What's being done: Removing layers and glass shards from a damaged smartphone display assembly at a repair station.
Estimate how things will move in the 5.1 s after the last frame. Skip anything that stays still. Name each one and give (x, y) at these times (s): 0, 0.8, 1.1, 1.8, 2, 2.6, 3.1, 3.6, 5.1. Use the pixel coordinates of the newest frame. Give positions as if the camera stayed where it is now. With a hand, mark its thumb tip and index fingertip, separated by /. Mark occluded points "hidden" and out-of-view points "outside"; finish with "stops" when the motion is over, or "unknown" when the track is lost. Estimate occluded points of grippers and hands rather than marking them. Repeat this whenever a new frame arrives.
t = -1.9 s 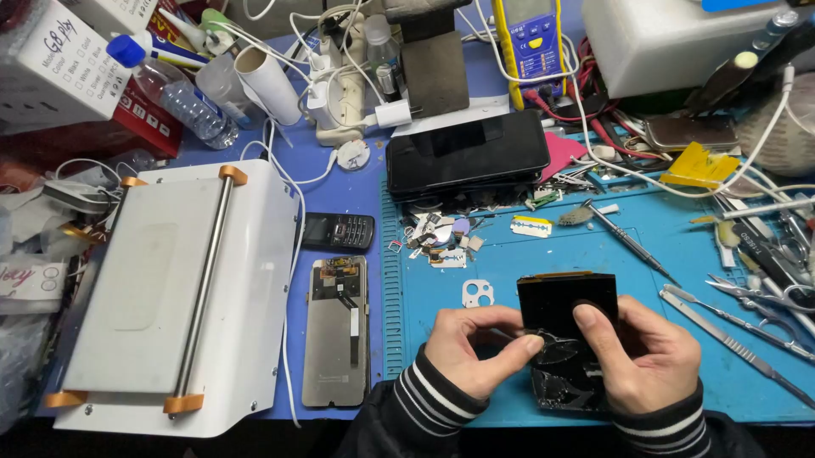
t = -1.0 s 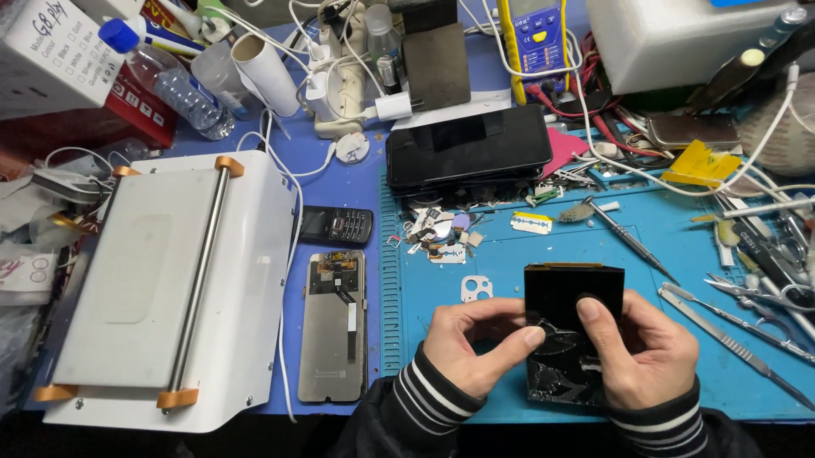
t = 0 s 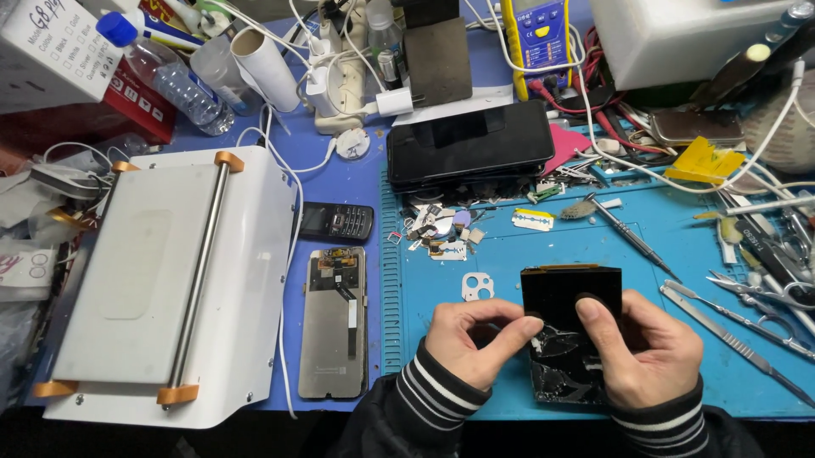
left hand: (535, 327)/(535, 332) (536, 337)/(537, 339) (540, 329)/(531, 338) (533, 335)/(535, 333) (537, 323)/(519, 342) (533, 338)/(537, 327) (538, 338)/(540, 334) (543, 331)/(526, 335) (551, 353)/(542, 332)
right hand: (585, 309)/(588, 317) (584, 311)/(589, 320) (580, 314)/(578, 307) (582, 310)/(581, 306) (569, 317)/(572, 313) (587, 308)/(587, 305) (582, 309)/(585, 307) (572, 313)/(575, 314) (581, 308)/(581, 301)

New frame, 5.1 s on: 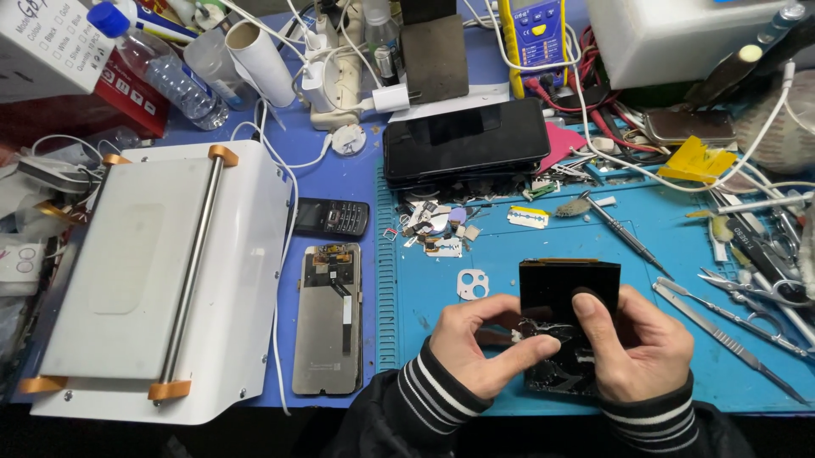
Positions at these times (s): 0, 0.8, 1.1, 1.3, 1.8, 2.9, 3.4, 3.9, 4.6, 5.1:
cracked black smartphone display panel: (568, 328) (569, 331) (563, 332) (564, 331) (567, 331) (556, 314) (555, 316) (562, 310) (558, 312) (571, 305)
left hand: (552, 350)/(543, 329) (533, 337)/(533, 336) (542, 324)/(519, 339) (536, 331)/(535, 333) (541, 328)/(524, 335) (525, 318)/(520, 328) (543, 332)/(525, 311) (522, 316)/(521, 319) (523, 318)/(517, 334) (489, 295)/(516, 285)
right hand: (581, 306)/(580, 299) (580, 306)/(581, 300) (576, 309)/(577, 303) (578, 305)/(581, 296) (580, 308)/(578, 299) (560, 324)/(562, 298) (557, 330)/(561, 303) (567, 320)/(575, 294) (561, 323)/(566, 301) (582, 315)/(578, 293)

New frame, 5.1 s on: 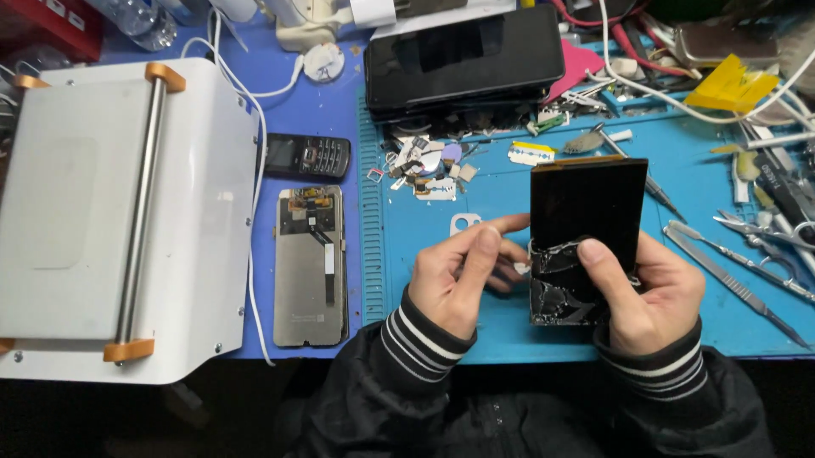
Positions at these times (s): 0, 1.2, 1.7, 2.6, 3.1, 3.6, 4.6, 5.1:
cracked black smartphone display panel: (583, 244) (567, 250) (586, 243) (568, 251) (587, 240) (568, 250) (581, 245) (571, 253)
left hand: (493, 234)/(522, 223) (532, 257)/(514, 273) (508, 245)/(531, 231) (520, 261)/(523, 255) (524, 257)/(541, 241) (530, 260)/(525, 271) (531, 279)/(534, 253) (529, 276)/(523, 276)
right hand: (593, 255)/(588, 231) (574, 265)/(577, 246) (587, 256)/(592, 229) (584, 247)/(593, 211) (584, 253)/(592, 219) (567, 262)/(570, 230) (578, 260)/(583, 228) (570, 264)/(577, 233)

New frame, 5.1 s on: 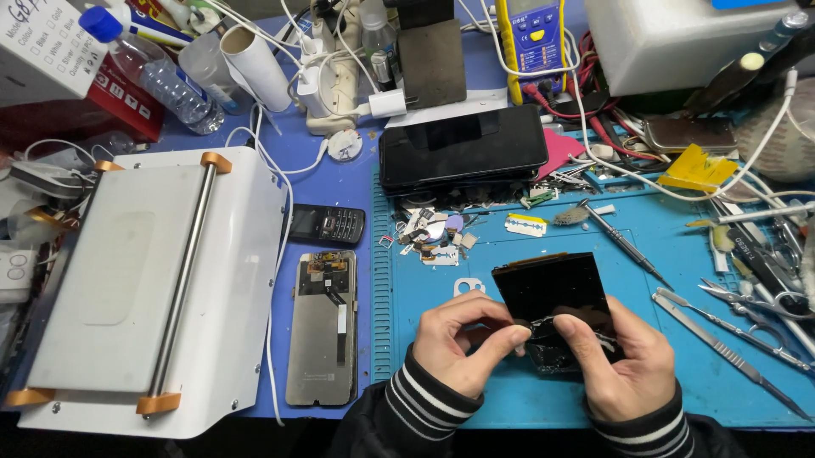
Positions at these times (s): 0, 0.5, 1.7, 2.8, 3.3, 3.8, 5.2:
cracked black smartphone display panel: (559, 316) (610, 297) (610, 298) (585, 321) (574, 318) (565, 321) (555, 326)
left hand: (521, 336)/(516, 336) (511, 318)/(516, 302) (527, 318)/(525, 283) (537, 342)/(535, 332) (527, 336)/(528, 330) (519, 329)/(520, 329) (512, 322)/(512, 317)
right hand: (560, 326)/(565, 297) (603, 308)/(611, 289) (605, 314)/(606, 308) (565, 332)/(568, 310) (573, 355)/(571, 314) (562, 347)/(566, 316) (551, 343)/(551, 290)

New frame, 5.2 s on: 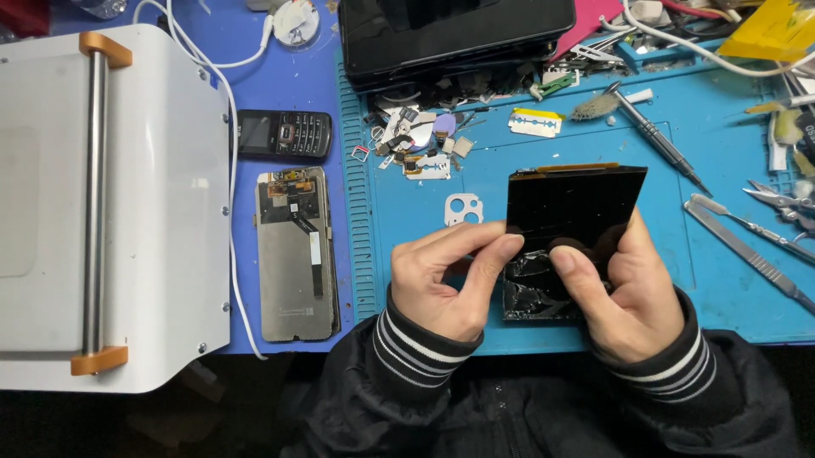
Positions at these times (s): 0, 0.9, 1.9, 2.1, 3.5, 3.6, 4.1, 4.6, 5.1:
cracked black smartphone display panel: (568, 244) (590, 233) (578, 236) (575, 232) (572, 223) (581, 223) (570, 226) stops
left hand: (515, 244)/(514, 238) (542, 269)/(540, 268) (531, 260)/(529, 263) (523, 250)/(524, 253) (525, 243)/(524, 243) (533, 251)/(535, 247) (520, 241)/(518, 239) stops
right hand: (560, 262)/(564, 198) (603, 234)/(573, 201) (574, 250)/(573, 186) (560, 260)/(571, 185) (589, 249)/(573, 179) (586, 229)/(567, 192) (576, 271)/(577, 181) (563, 266)/(564, 189) (564, 259)/(566, 187)

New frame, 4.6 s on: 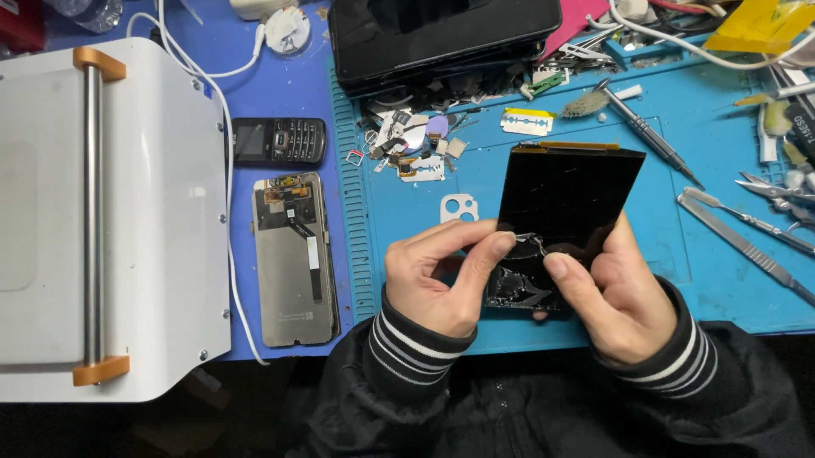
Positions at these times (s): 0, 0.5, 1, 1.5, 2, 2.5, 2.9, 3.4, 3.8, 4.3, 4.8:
cracked black smartphone display panel: (562, 229) (561, 230) (567, 225) (562, 225) (559, 230) (540, 212) (541, 221) (536, 219) (540, 217) (538, 222) (545, 224)
left hand: (508, 242)/(507, 236) (512, 245)/(509, 237) (515, 249)/(517, 235) (507, 239)/(504, 230) (500, 234)/(497, 226) (501, 242)/(494, 229) (496, 236)/(492, 226) (489, 232)/(489, 217) (492, 233)/(489, 219) (496, 236)/(494, 221) (502, 245)/(498, 227)
right hand: (552, 268)/(551, 192) (553, 261)/(552, 190) (560, 247)/(550, 196) (554, 279)/(556, 189) (579, 258)/(551, 196) (553, 244)/(544, 230) (559, 256)/(546, 206) (582, 235)/(539, 220) (567, 245)/(533, 216) (562, 250)/(542, 199) (560, 240)/(535, 216)

